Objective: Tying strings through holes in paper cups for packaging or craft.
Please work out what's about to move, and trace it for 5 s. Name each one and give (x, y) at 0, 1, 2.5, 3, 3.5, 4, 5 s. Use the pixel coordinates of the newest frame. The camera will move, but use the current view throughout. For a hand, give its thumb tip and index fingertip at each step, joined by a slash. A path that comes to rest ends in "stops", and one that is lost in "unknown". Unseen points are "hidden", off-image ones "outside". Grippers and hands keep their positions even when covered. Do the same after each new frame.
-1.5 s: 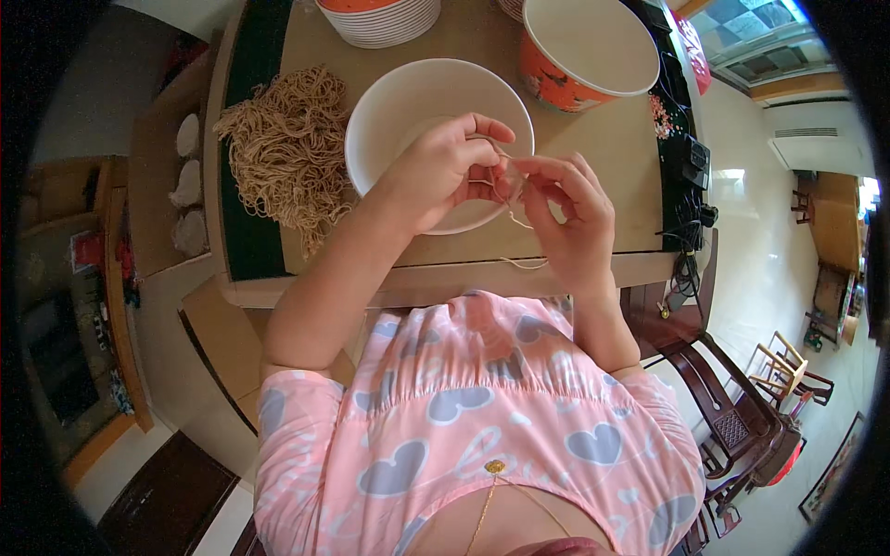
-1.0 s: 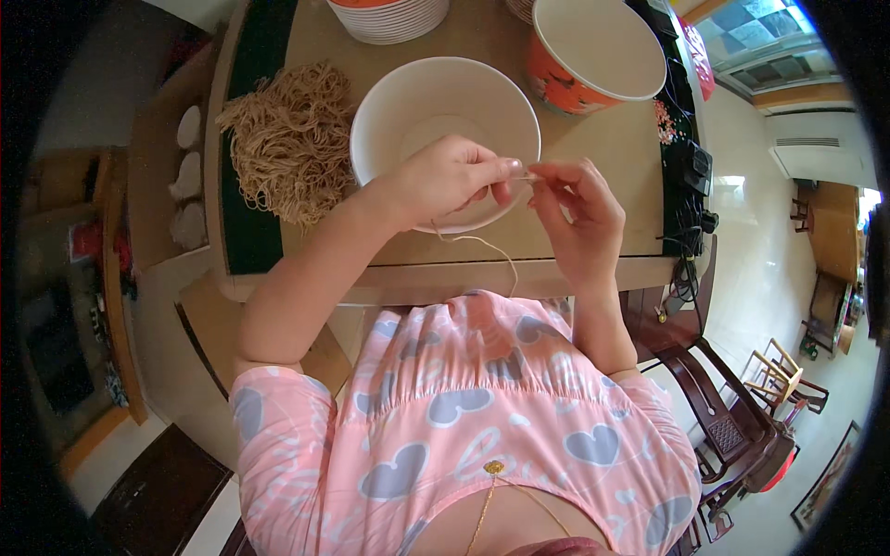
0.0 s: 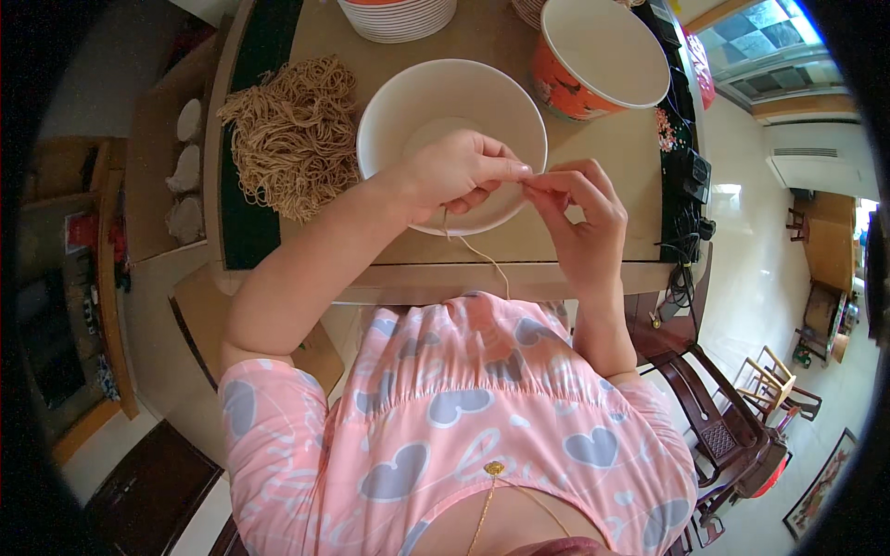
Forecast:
orange paper cup with white interior: (452, 135) (436, 130) (447, 149) (470, 155) (459, 153) (463, 149) (455, 146)
piece of tan twine: (455, 238) (471, 226) (499, 238) (513, 258) (504, 253) (497, 249) (475, 246)
left hand: (524, 171)/(516, 188) (528, 150)/(527, 154) (512, 180)/(511, 179) (521, 225)/(528, 217) (519, 207)/(519, 201) (512, 195)/(515, 186) (482, 183)/(479, 179)
right hand: (531, 192)/(538, 184) (542, 168)/(546, 159) (540, 209)/(545, 198) (544, 203)/(552, 196) (535, 210)/(534, 197) (536, 202)/(529, 195) (516, 205)/(524, 179)

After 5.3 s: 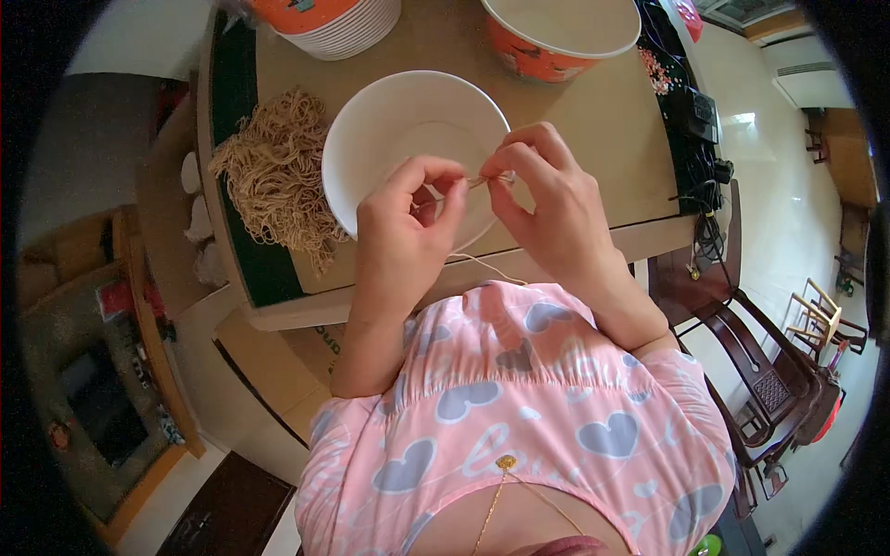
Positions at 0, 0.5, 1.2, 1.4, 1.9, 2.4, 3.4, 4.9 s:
piece of tan twine: (458, 254) (471, 254) (471, 254) (462, 246) (471, 253) (458, 267) (501, 198) (491, 177)
left hand: (460, 189)/(456, 173) (465, 187)/(471, 167) (471, 192)/(466, 168) (464, 187)/(462, 162) (448, 171)/(454, 138) (451, 172)/(444, 181) (480, 216)/(475, 220) (449, 218)/(462, 200)
right hand: (496, 187)/(494, 168) (499, 179)/(504, 170) (492, 184)/(495, 173) (495, 182)/(500, 172) (485, 193)/(491, 187) (480, 193)/(491, 190) (517, 186)/(517, 178) (517, 127)/(522, 102)

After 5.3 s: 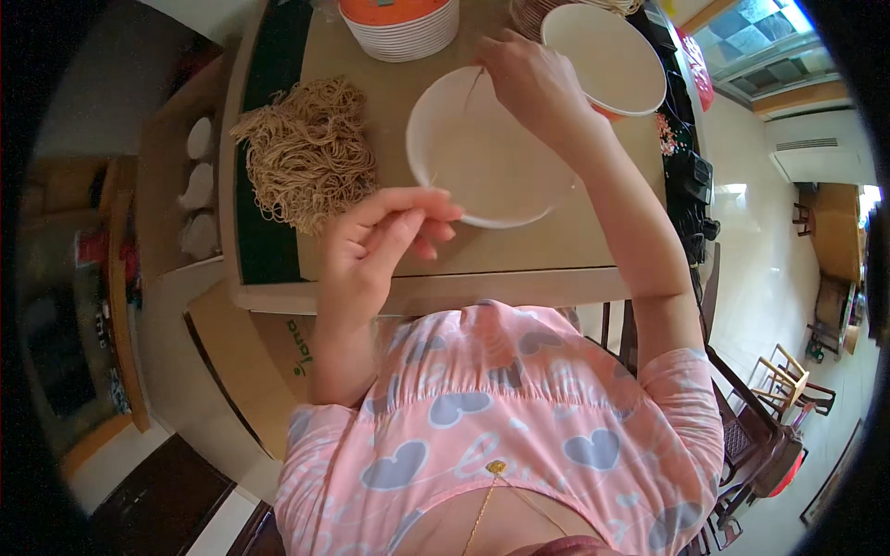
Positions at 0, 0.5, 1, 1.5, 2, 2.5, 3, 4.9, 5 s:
orange paper cup with white interior: (492, 147) (501, 132) (511, 141) stops
piece of tan twine: (469, 97) (474, 152) (490, 182) (508, 216) (470, 189) (472, 225) (473, 210) (476, 184) (475, 186)
left hand: (412, 213)/(438, 197) (476, 231)/(503, 203) (497, 231)/(519, 209) (467, 197)/(487, 182) (479, 229)/(489, 218) (481, 260)/(484, 251) (489, 242)/(484, 243) (483, 228)/(489, 213) (491, 234)/(504, 208)
right hand: (497, 69)/(484, 60) (539, 131)/(532, 117) (498, 275)/(490, 268) (590, 290)/(595, 288) (612, 289)/(608, 264) (537, 236)/(527, 233) (603, 184)/(600, 175) (497, 262)/(504, 255) (502, 267)/(508, 261)

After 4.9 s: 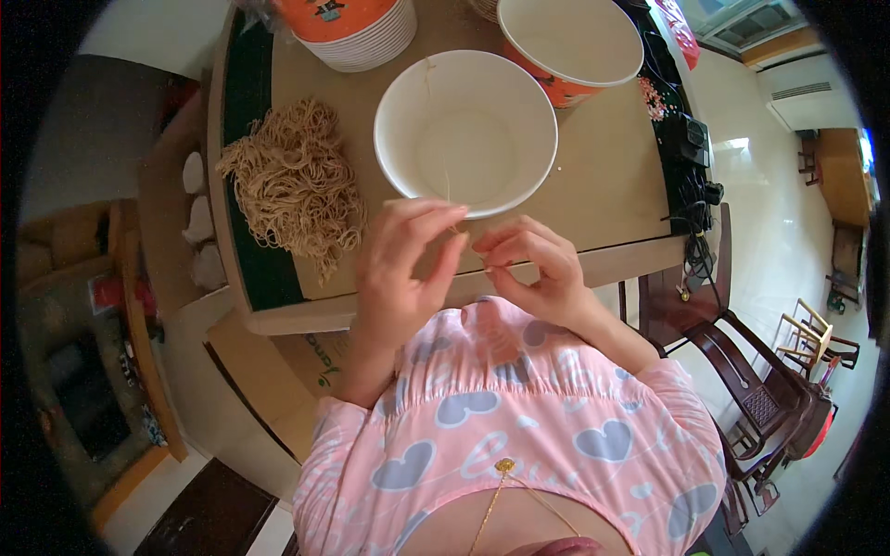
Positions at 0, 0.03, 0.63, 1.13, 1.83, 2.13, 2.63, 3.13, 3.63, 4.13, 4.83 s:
orange paper cup with white interior: (466, 136) (466, 136) (436, 131) (440, 129) (448, 129) (451, 128) (453, 130) (452, 146) (457, 149) (431, 136) (439, 142)
piece of tan twine: (448, 188) (449, 188) (484, 176) (398, 136) (525, 165) (511, 176) (515, 175) (500, 230) (429, 168) (507, 183) (445, 149)
left hand: (460, 232)/(462, 216) (470, 237)/(476, 210) (455, 187)/(452, 169) (489, 189)/(486, 170) (493, 190)/(492, 172) (493, 191)/(494, 167) (496, 194)/(500, 168) (515, 188)/(517, 177) (520, 190)/(510, 176) (492, 187)/(497, 159) (516, 192)/(496, 204)
right hand: (483, 263)/(488, 255) (488, 267)/(493, 261) (488, 187)/(494, 178) (496, 187)/(504, 178) (531, 178)/(534, 166) (532, 186)/(534, 176) (529, 184)/(533, 175) (536, 188)/(542, 175) (545, 188)/(547, 179) (526, 183)/(529, 172) (524, 208)/(526, 199)

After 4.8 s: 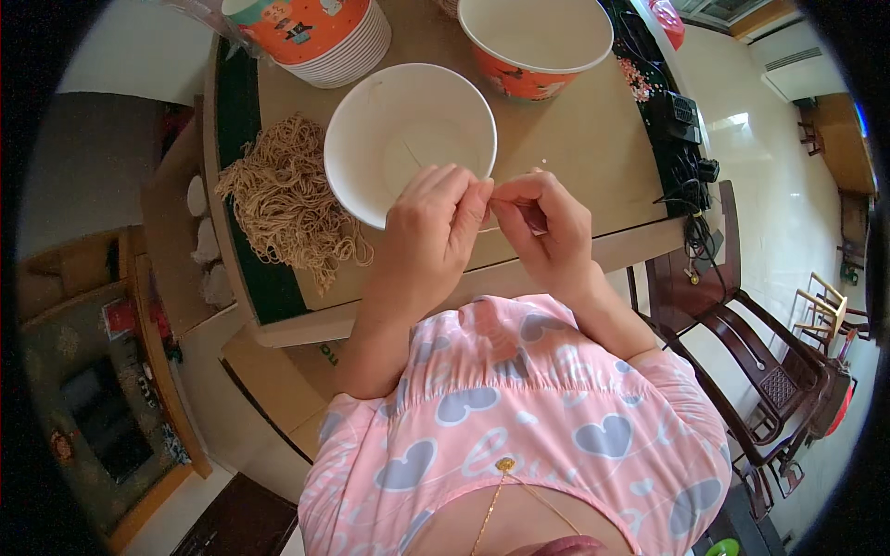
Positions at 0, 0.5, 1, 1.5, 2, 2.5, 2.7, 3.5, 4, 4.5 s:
orange paper cup with white interior: (410, 147) (410, 147) (409, 149) (422, 129) (422, 124) (427, 125) (427, 128) (438, 141) stops
piece of tan twine: (414, 156) (414, 166) (433, 221) (475, 147) (467, 184) (465, 177) (475, 179) (510, 192) (508, 190) (382, 120)
left hand: (487, 189)/(471, 204) (474, 208)/(461, 214) (415, 222)/(412, 204) (453, 180)/(449, 164) (461, 175)/(456, 151) (469, 186)/(478, 151) (481, 193)/(488, 158) (493, 184)/(494, 175) (486, 172)/(487, 157) (495, 227)/(502, 203)
right hand: (499, 204)/(499, 195) (489, 213)/(492, 206) (491, 218)/(495, 216) (493, 182)/(504, 176) (498, 181)/(509, 173) (493, 175)/(508, 169) (497, 175)/(510, 166) (545, 173)/(551, 164) (520, 177)/(516, 168) (514, 169)/(515, 161)

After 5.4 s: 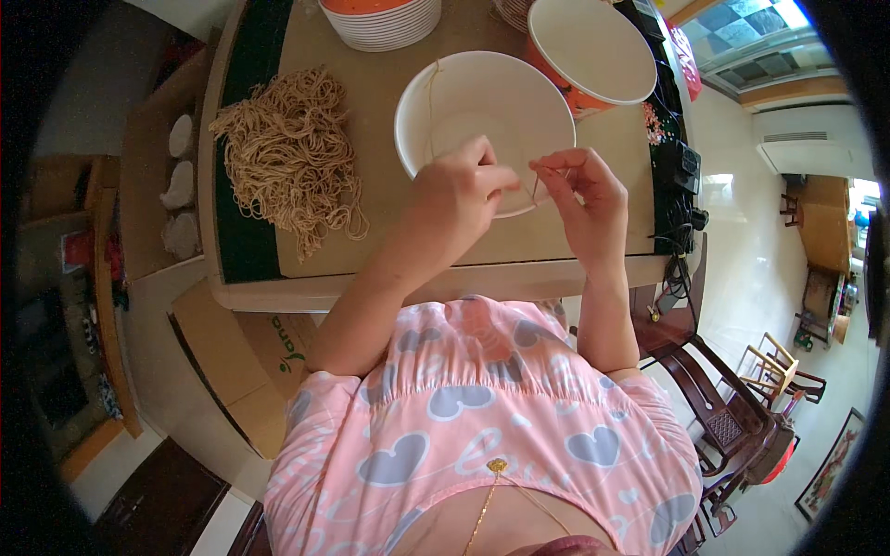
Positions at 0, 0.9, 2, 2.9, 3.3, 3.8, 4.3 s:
orange paper cup with white interior: (485, 133) (467, 132) (460, 139) (459, 145) stops
piece of tan twine: (430, 136) (400, 123) (405, 141) (457, 189) (455, 186) (484, 185) (466, 204)
left hand: (500, 194)/(511, 189) (527, 183)/(521, 179) (510, 176)/(518, 168) (485, 180)/(480, 174) (479, 181)/(474, 172) (490, 189)/(489, 177) (495, 204)/(489, 198)
right hand: (544, 171)/(544, 168) (541, 188)/(546, 181) (526, 183)/(536, 179) (511, 189)/(516, 183) (513, 190)/(516, 183) (518, 190)/(522, 181) (522, 198)/(527, 187)

